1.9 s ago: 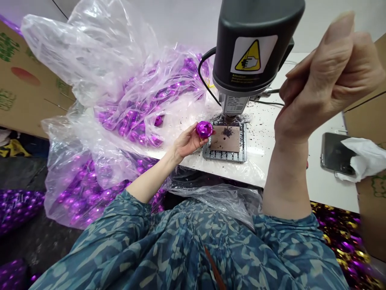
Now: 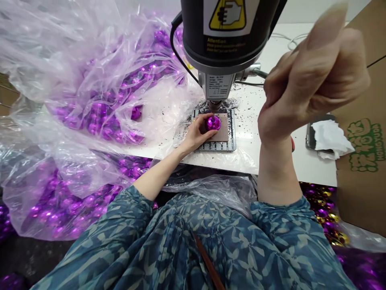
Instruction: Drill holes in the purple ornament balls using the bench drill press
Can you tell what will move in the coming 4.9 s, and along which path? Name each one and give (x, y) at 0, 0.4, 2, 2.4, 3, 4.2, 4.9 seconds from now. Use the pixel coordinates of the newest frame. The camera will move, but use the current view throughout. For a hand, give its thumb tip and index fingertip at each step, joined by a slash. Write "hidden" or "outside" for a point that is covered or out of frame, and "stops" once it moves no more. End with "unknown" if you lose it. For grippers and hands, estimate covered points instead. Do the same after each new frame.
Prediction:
drill press feed lever: (262, 74) (258, 78) hidden hidden (261, 65) (271, 72) (264, 75)
purple ornament ball: hidden hidden hidden (136, 99) (147, 110) (211, 120) (214, 123)
left hand: (217, 131)/(213, 115) (217, 131)/(213, 116) (200, 175)/(203, 175) (138, 106)/(143, 103) (152, 115)/(148, 106) (213, 127)/(208, 113) (217, 132)/(211, 117)
right hand: (318, 33)/(287, 3) (293, 77)/(268, 74) unknown

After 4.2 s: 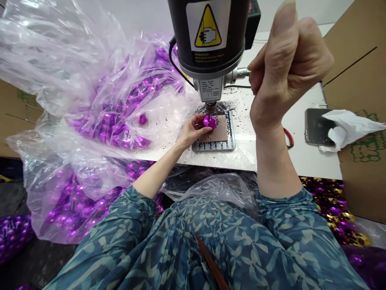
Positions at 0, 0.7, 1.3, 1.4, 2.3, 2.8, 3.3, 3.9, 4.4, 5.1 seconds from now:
drill press feed lever: (247, 73) (244, 77) (244, 84) (244, 86) (244, 68) (243, 67) (242, 68) (243, 72) (246, 72) (242, 77)
purple ornament ball: (210, 122) (213, 125) (212, 125) (213, 125) (205, 170) hidden hidden hidden hidden hidden
purple ornament ball: (143, 119) (143, 119) (143, 119) (143, 119) (143, 119) (141, 110) (144, 107) (191, 116) (207, 122) (213, 125)
left hand: (212, 129)/(207, 117) (216, 133)/(210, 119) (217, 132)/(210, 119) (217, 133)/(210, 120) (180, 139)/(182, 137) (146, 116)/(140, 109) (153, 106)/(149, 107) (186, 109)/(186, 109) (208, 124)/(204, 116) (216, 132)/(210, 119)
right hand: (288, 27)/(242, 63) (275, 53)/(244, 60) (258, 96)/(244, 112) (253, 103)/(243, 117) outside/(250, 27) outside/(250, 31) outside/(247, 41) outside/(245, 40) outside/(251, 48) (273, 52)/(253, 33)

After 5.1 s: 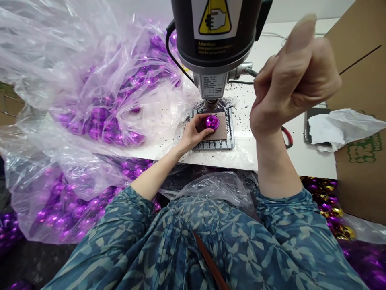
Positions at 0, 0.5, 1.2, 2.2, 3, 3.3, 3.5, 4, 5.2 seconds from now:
drill press feed lever: (252, 72) (250, 79) (252, 70) (247, 63) (256, 68) (257, 68) (257, 68) (256, 73) hidden
purple ornament ball: (212, 122) (212, 123) (207, 145) hidden hidden hidden hidden hidden hidden
purple ornament ball: hidden hidden hidden hidden (204, 117) (210, 120) (212, 122) (212, 122) (201, 170)
left hand: (215, 129)/(209, 116) (215, 129)/(209, 116) (213, 148)/(207, 138) unknown
right hand: (292, 43)/(270, 19) (272, 82)/(250, 106) unknown

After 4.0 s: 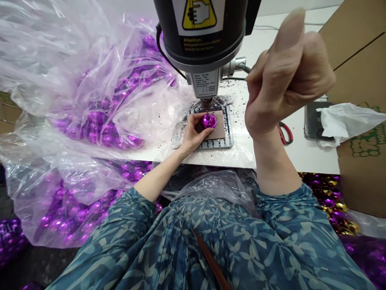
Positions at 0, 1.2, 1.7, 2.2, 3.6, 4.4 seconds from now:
drill press feed lever: (247, 69) hidden hidden (241, 55) (246, 62) (243, 71)
purple ornament ball: (209, 122) (201, 171) hidden hidden hidden hidden
purple ornament ball: hidden hidden hidden (150, 102) (208, 120) (209, 122)
left hand: (214, 130)/(205, 116) (204, 184)/(205, 175) unknown

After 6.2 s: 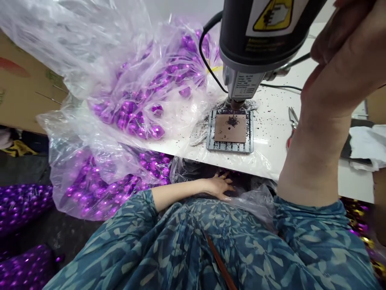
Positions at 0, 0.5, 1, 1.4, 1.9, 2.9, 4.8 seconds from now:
drill press feed lever: hidden (301, 58) (304, 56) (305, 60) (303, 64) (304, 74) (298, 71)
purple ornament ball: (185, 92) (185, 92) (191, 96) (197, 100) (225, 121) (231, 125) (215, 174)
left hand: (228, 204)/(234, 195) (196, 111)/(197, 114) unknown

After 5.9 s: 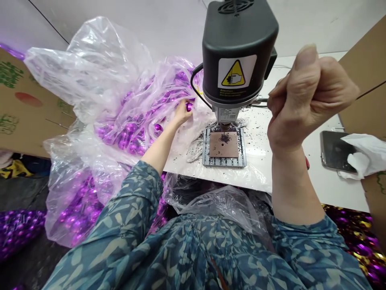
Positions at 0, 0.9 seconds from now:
right hand: (307, 49)/(266, 93) (308, 66)/(269, 91)

